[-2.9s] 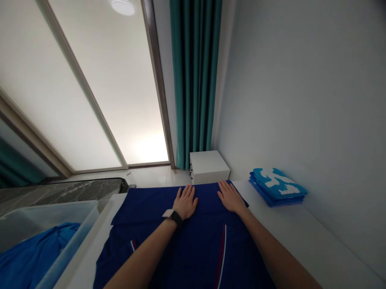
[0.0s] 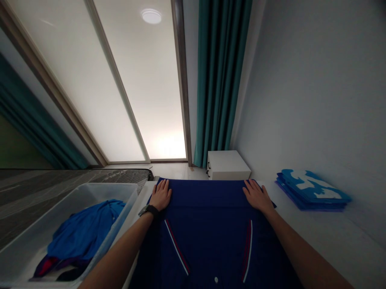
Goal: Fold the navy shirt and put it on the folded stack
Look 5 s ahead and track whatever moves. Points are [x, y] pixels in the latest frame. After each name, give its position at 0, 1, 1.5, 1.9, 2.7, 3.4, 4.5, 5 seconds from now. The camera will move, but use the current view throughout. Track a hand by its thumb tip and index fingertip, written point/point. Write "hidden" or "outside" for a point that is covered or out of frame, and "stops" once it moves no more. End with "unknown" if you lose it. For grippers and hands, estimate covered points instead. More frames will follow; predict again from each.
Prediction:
navy polo shirt: [211, 237] [210, 228] [206, 225] [205, 224] [208, 228] [212, 235] [216, 279] [214, 276]
left hand: [170, 189]/[169, 181] [163, 177]/[162, 177] stops
right hand: [245, 189]/[246, 181] [246, 189]/[246, 182] [255, 179]/[250, 175] [252, 179]/[247, 178] [256, 175]/[255, 177] [265, 176]/[263, 176] [312, 248]/[303, 243] [301, 251]/[294, 239]

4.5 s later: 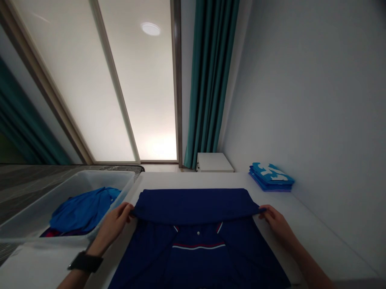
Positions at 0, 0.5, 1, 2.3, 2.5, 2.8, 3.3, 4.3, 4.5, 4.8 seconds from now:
navy polo shirt: [198, 239] [196, 240] [196, 240] [199, 239] [199, 235] [199, 226] [196, 222] stops
left hand: [133, 206]/[134, 211] [134, 215]/[134, 212] [130, 215]/[131, 214] [130, 216]/[132, 215] [129, 217]/[131, 216] [127, 218]/[131, 217] [126, 219]/[131, 218] [127, 219]/[131, 217] [126, 216]/[129, 214] [125, 215]/[130, 213]
right hand: [264, 210]/[259, 210] [258, 215]/[255, 209] [259, 218]/[255, 209] [208, 207]/[203, 203] [180, 206]/[174, 204] [156, 193]/[151, 194] [140, 195]/[143, 195] [139, 215]/[137, 207] [130, 231]/[134, 217] [131, 224]/[134, 216]

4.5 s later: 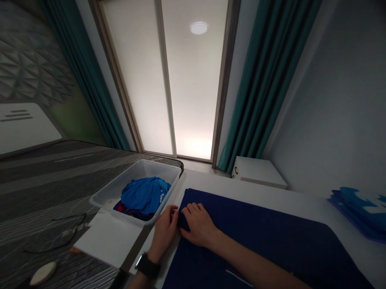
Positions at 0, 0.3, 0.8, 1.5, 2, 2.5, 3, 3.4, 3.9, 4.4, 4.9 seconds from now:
navy polo shirt: [253, 249] [253, 247] [256, 244] [254, 240] [252, 238] [251, 240] [252, 241] [253, 242] [253, 242] [253, 243] [255, 248]
left hand: [176, 212]/[178, 210] [178, 212]/[180, 210] [181, 203]/[183, 201] [185, 183]/[189, 186] [188, 189]/[189, 187] [187, 187]/[189, 186] [186, 189]/[188, 187] [190, 187]/[190, 187] [188, 188]/[189, 189] [188, 191]/[189, 185] [185, 211]/[188, 199]
right hand: [180, 228]/[183, 215] [180, 221]/[183, 213] [190, 203]/[189, 209] [197, 193]/[197, 200] [189, 217]/[186, 218] [190, 217]/[186, 217] [193, 210]/[192, 196] [192, 213]/[190, 199] stops

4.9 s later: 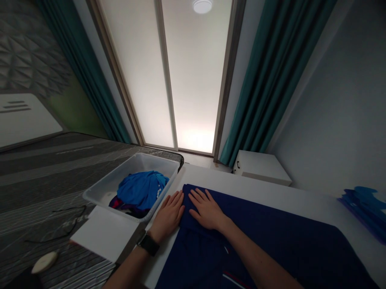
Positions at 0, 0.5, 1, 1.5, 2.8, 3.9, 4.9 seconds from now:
navy polo shirt: [255, 246] [255, 246] [255, 246] [255, 246] [255, 246] [266, 241] [261, 241]
left hand: [183, 207]/[186, 195] [177, 217]/[183, 201] [175, 229]/[182, 211] [174, 224]/[180, 207] [270, 242]/[273, 221] [332, 227]/[336, 229] [324, 221]/[322, 219]

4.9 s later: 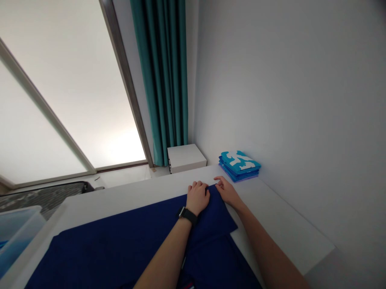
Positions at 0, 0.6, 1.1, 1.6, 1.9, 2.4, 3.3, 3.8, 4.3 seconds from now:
navy polo shirt: [157, 249] [156, 251] [157, 251] [157, 254] [157, 255] [157, 259] [160, 272] [157, 274] [155, 274]
left hand: [208, 190]/[208, 188] [209, 191]/[209, 187] [212, 195]/[210, 188] [213, 192]/[212, 185] [203, 190]/[203, 186] [202, 194]/[200, 190] [156, 227]/[162, 207] [156, 227]/[161, 206] [129, 243]/[135, 220]
right hand: [217, 185]/[214, 180] [217, 184]/[217, 188] [215, 188]/[216, 192] [216, 188]/[217, 191] [215, 187]/[217, 191] [215, 188]/[217, 191] [215, 189]/[219, 193] [204, 192]/[204, 191] [168, 224]/[169, 205]

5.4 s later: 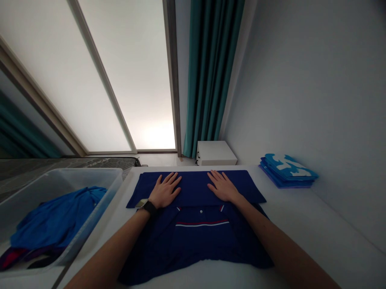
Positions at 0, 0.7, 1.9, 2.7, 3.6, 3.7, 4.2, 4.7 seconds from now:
left hand: [180, 188]/[182, 178] [179, 188]/[182, 178] [189, 222]/[193, 234] [206, 271]/[211, 238] [182, 217]/[191, 201] [177, 207]/[185, 192] [162, 181]/[167, 174] [156, 176]/[160, 174]
right hand: [208, 185]/[208, 174] [214, 205]/[210, 205] [227, 224]/[219, 224] [216, 264]/[207, 235] [220, 219]/[211, 209] [220, 209]/[212, 198] [220, 183]/[216, 176] [223, 183]/[219, 178]

